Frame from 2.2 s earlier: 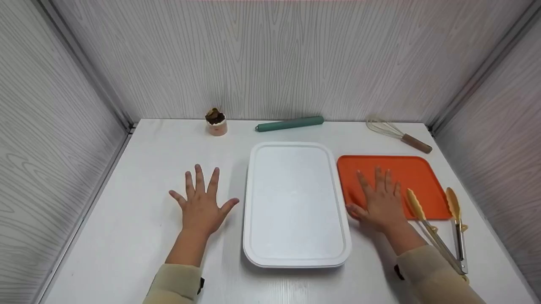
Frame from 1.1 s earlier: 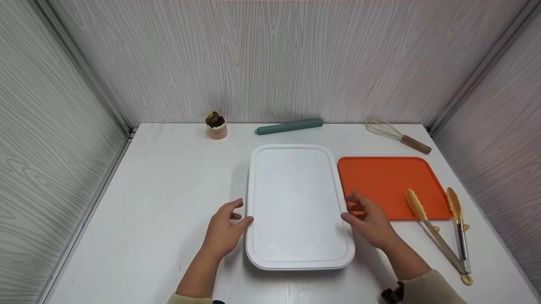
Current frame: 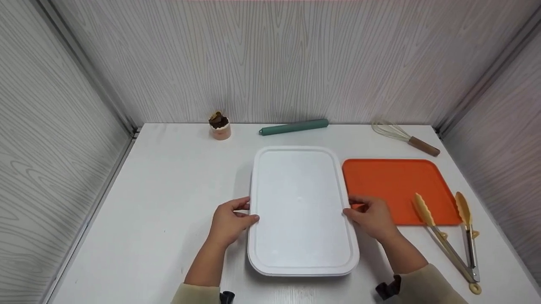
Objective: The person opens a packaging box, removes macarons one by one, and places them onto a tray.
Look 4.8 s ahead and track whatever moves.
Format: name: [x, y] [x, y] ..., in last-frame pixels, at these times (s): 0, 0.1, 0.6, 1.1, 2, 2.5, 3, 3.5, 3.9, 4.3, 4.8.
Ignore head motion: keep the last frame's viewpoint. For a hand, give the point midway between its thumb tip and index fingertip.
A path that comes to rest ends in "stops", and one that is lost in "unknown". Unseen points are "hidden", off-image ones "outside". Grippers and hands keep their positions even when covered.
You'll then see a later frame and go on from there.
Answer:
white plastic box lid: [302, 209] [302, 208] [302, 208] [302, 205] [266, 192] [239, 195] [210, 199] [196, 206] [190, 212] stops
left hand: [251, 203] [251, 203] [251, 203] [251, 200] [212, 187] [187, 189] [159, 197] [145, 203] [138, 208] stops
right hand: [343, 200] [342, 200] [342, 199] [342, 198] [314, 188] [285, 195] [253, 198] [238, 221] [224, 218] [215, 217] [213, 211]

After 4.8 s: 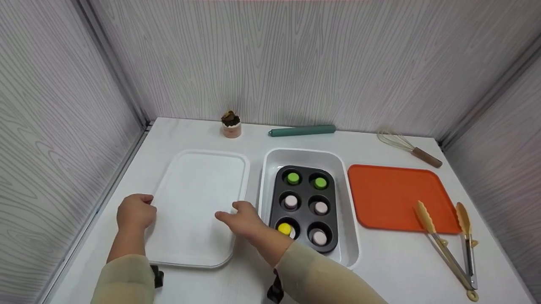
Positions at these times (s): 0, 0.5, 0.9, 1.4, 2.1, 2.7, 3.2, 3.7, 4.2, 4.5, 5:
metal tongs with yellow tips: [452, 246] [452, 246] [452, 246] [452, 246] [452, 246] [452, 246] [452, 246] [458, 241] [459, 240] [451, 231] [424, 216]
left hand: [148, 200] [150, 198] [150, 196] [185, 179] [259, 201] [264, 214] stops
right hand: [223, 204] [224, 198] [224, 198] [254, 184] [369, 166] [447, 193] [463, 229] [454, 234] [453, 233] [441, 226] [411, 211]

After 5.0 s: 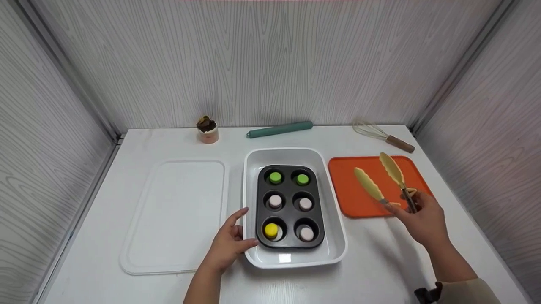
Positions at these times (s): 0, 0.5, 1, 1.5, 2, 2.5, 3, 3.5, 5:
metal tongs with yellow tips: [398, 201] [369, 202] [331, 211] [317, 220] [305, 225] [304, 224] [299, 224] [299, 225] [358, 171]
yellow macaron: [271, 230] [271, 230] [271, 230] [271, 230] [271, 230] [271, 230] [271, 230] [271, 229] [320, 171]
right hand: [390, 197] [359, 199] [329, 212] [314, 221] [305, 221] [304, 224] [300, 225] [297, 226] [353, 176]

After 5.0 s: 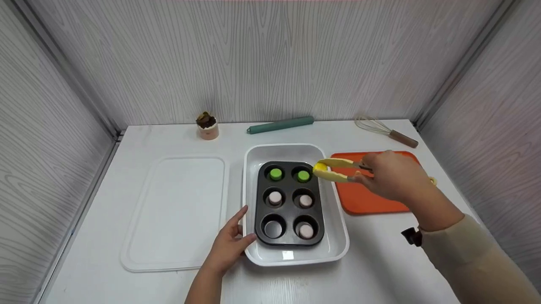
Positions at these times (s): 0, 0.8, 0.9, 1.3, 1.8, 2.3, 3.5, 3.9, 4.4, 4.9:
metal tongs with yellow tips: [356, 171] [369, 159] [369, 159] [367, 161] [364, 162] [364, 163] [344, 165] [327, 171] [311, 182] [302, 191]
yellow macaron: [320, 168] [343, 154] [343, 155] [343, 156] [341, 158] stops
right hand: [354, 172] [367, 161] [365, 161] [363, 162] [362, 166] [361, 166] [345, 165] [328, 172] [311, 181] [302, 191]

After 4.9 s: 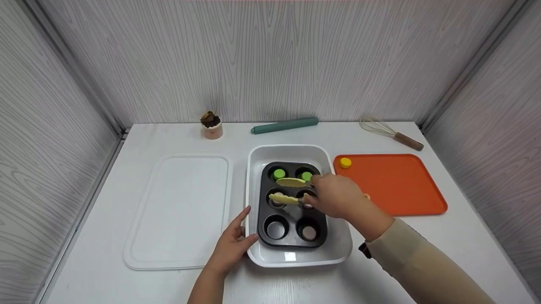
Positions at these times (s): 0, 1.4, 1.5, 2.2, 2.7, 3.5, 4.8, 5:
metal tongs with yellow tips: [306, 193] [303, 196] [303, 196] [300, 197] [295, 198] [295, 199] [307, 187] [316, 180]
pale pink macaron: [278, 197] [278, 197] [278, 197] [278, 197] [278, 197] [276, 198] [282, 185] [289, 177]
right hand: [306, 192] [302, 197] [302, 196] [299, 197] [296, 196] [297, 199] [308, 187] [317, 180]

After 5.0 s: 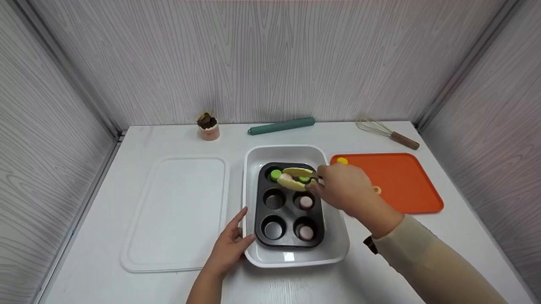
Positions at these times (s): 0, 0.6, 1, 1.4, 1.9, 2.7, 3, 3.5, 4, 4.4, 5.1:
metal tongs with yellow tips: [312, 181] [350, 157] [377, 152] [392, 151] [394, 157] [391, 163] [390, 163] [392, 156] [377, 153] [359, 153] [323, 161]
pale pink macaron: [286, 177] [323, 150] [351, 147] [368, 147] [374, 153] [372, 160] stops
right hand: [313, 180] [351, 158] [377, 154] [385, 146] [384, 143] [389, 166] [390, 166] [383, 145] [378, 158] [362, 155] [323, 162]

